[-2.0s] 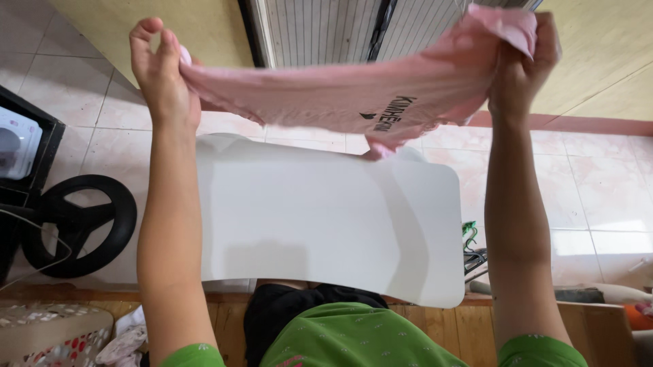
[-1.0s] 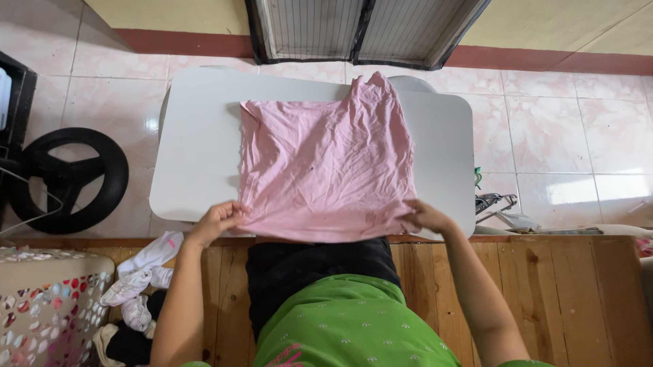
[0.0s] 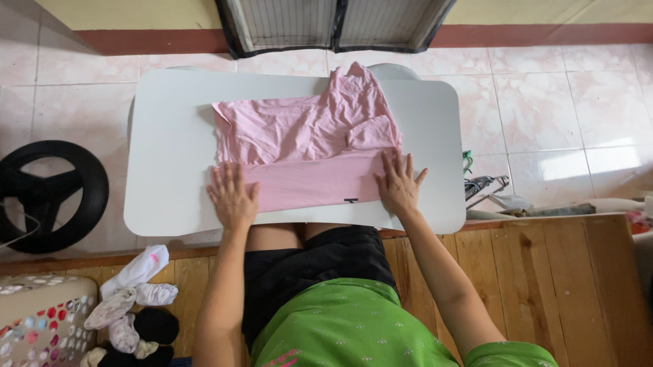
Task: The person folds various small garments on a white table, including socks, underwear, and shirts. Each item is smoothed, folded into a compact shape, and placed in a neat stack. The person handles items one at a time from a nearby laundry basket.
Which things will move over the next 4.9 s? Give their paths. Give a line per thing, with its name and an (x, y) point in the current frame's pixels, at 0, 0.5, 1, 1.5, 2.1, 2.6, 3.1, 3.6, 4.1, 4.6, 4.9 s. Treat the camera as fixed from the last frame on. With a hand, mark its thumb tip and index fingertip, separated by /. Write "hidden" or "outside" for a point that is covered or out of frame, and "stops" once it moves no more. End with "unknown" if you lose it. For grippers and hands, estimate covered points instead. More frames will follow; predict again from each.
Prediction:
pink T-shirt with black print: (308, 148) (305, 147) (305, 146) (310, 145) (307, 143) (304, 142) (298, 147) (306, 158) (300, 166) (302, 163) (306, 166)
left hand: (259, 183)/(237, 161) (363, 175)/(369, 156) (374, 178)/(373, 151) (353, 143)/(352, 132) (349, 139)/(338, 137) (352, 162)/(355, 157) (304, 142)/(304, 126) (243, 121)/(233, 100) (217, 121)/(221, 121) (254, 170)/(261, 161) (360, 177)/(364, 160)
right hand: (377, 176)/(386, 154) (402, 186)/(407, 185) (403, 185)/(406, 178) (409, 152)/(412, 148) (383, 128)/(385, 117) (390, 156)/(388, 154) (336, 147)/(337, 144) (323, 109)/(315, 90) (364, 120)/(362, 113) (373, 184)/(372, 172) (371, 173)/(374, 163)

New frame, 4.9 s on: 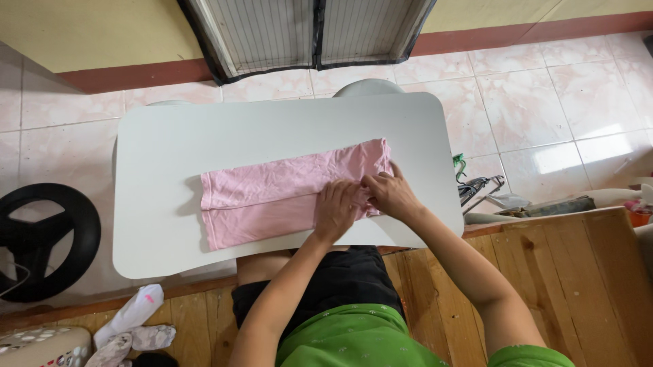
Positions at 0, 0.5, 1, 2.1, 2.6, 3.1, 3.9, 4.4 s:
pink T-shirt with black print: (298, 196) (298, 196) (290, 201) (332, 187) (321, 186) (342, 178) (343, 177) (409, 117)
left hand: (353, 202)/(355, 185) (337, 163)/(339, 165) (323, 165)/(313, 157) (315, 184)/(303, 175) (274, 198)/(269, 189) (338, 154)/(325, 143) (329, 170)/(305, 167) (380, 123)/(362, 111)
right hand: (365, 196)/(367, 186) (373, 157)/(375, 163) (366, 158)/(376, 142) (349, 201)/(349, 187) (301, 243)/(290, 193) (353, 197)/(350, 187) (362, 183)/(374, 175) (433, 123)/(456, 104)

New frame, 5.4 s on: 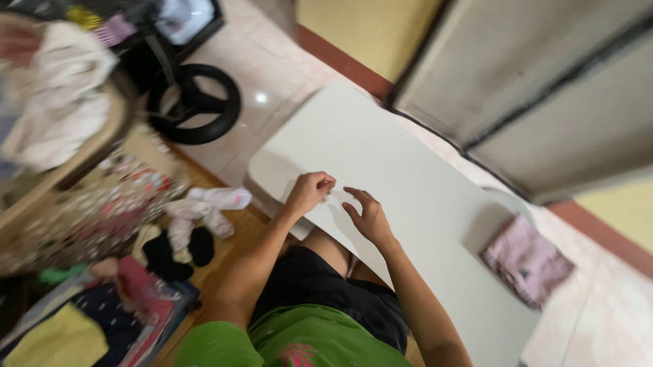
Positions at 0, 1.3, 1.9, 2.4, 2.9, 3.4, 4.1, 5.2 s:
light grey baby bodysuit: hidden outside (86, 208) (308, 185) (344, 207) (352, 218) (321, 181) (138, 203)
left hand: (333, 185)/(333, 185) outside (94, 212)/(121, 203) (254, 152)/(262, 148) (301, 179)/(296, 169) (332, 190)/(333, 194) (260, 136)/(266, 146) (6, 214)/(24, 213)
right hand: (345, 205)/(347, 189) (45, 221)/outside (116, 185)/(100, 157) (378, 193)/(371, 175) (373, 240)/(376, 234) (395, 221)/(383, 216) (396, 170)/(393, 164) (241, 147)/(241, 146)

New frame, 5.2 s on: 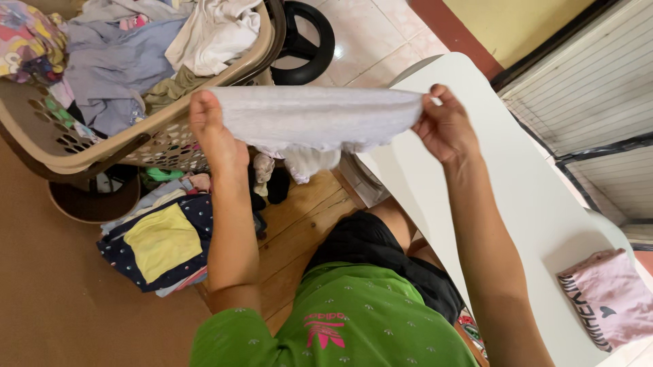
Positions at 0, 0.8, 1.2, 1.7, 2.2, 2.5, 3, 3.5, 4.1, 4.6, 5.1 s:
light grey baby bodysuit: (314, 120) (375, 132) (458, 122) (473, 171) (453, 163) (454, 164) (453, 162) (456, 157) (460, 154) stops
left hand: (206, 93)/(216, 97) (271, 74)/(280, 66) (371, 71)/(365, 54) (449, 89)/(454, 80) (397, 192)/(408, 194) (400, 205)/(410, 204) (423, 198)/(420, 191) (428, 180)/(425, 172) (435, 175)/(430, 164) (437, 175)/(430, 161) (439, 180)/(434, 152)
right hand: (426, 95)/(430, 94) (469, 139)/(470, 129) (562, 149)/(568, 137) (577, 178)/(587, 167) (441, 201)/(441, 191) (438, 195)/(439, 189) (439, 192)/(445, 190) (443, 189)/(444, 185) (446, 190)/(446, 183) (440, 194)/(446, 190) (444, 193)/(440, 185)

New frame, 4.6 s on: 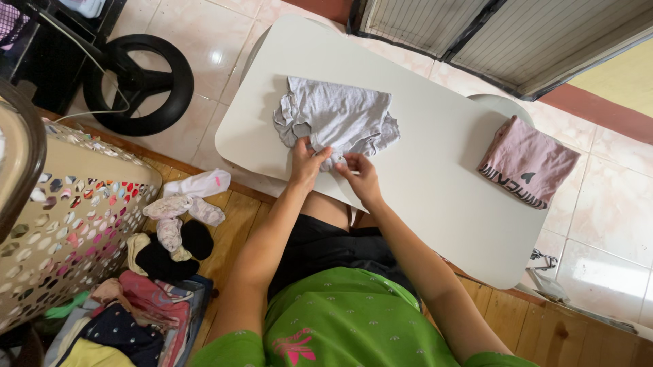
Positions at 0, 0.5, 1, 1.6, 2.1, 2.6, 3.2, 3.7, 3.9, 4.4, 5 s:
left hand: (329, 148)/(317, 139) (329, 155)/(308, 133) (334, 149)/(331, 148) (339, 159)/(337, 158) (336, 162)/(337, 158) (321, 162)/(324, 164) (327, 164)/(329, 163) (330, 168)/(330, 169) (322, 166)/(330, 168) stops
right hand: (338, 166)/(343, 157) (343, 161)/(337, 156) (343, 161)/(341, 166) (347, 161)/(342, 164) (345, 154)/(343, 164) (350, 152)/(350, 164) (332, 166)/(333, 156) (339, 159)/(342, 158) (342, 161)/(341, 158) (337, 165)/(336, 160) (337, 165)/(335, 160)

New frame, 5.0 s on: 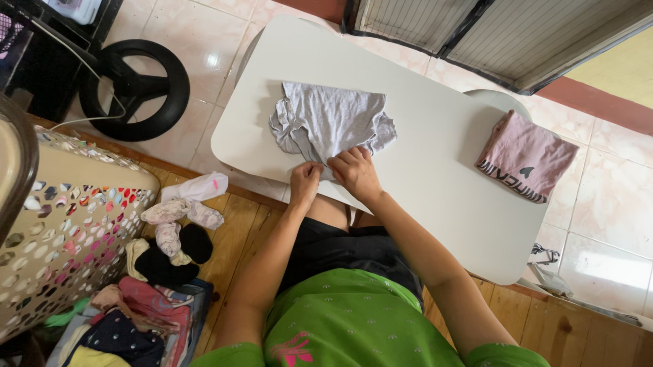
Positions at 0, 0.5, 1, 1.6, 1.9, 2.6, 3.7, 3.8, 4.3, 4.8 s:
light grey baby bodysuit: (333, 122) (333, 123) (331, 131) (327, 138) (327, 131) (335, 141) (375, 160) (373, 153) (367, 147) (367, 154)
left hand: (320, 166)/(325, 168) (324, 160)/(323, 174) (309, 169)/(302, 176) (341, 142)/(344, 138) (351, 146)/(347, 140) (284, 124)/(278, 118) (326, 185)/(329, 183) (330, 178)/(324, 174) (312, 141)/(304, 127) (311, 176)/(315, 175)
right hand: (333, 167)/(331, 162) (332, 164)/(331, 160) (375, 149)/(365, 130) (346, 160)/(355, 129) (366, 153)/(360, 124) (415, 128)/(415, 117) (443, 207)/(445, 204) (453, 190)/(451, 188) (403, 134)/(412, 115) (345, 208)/(344, 158)

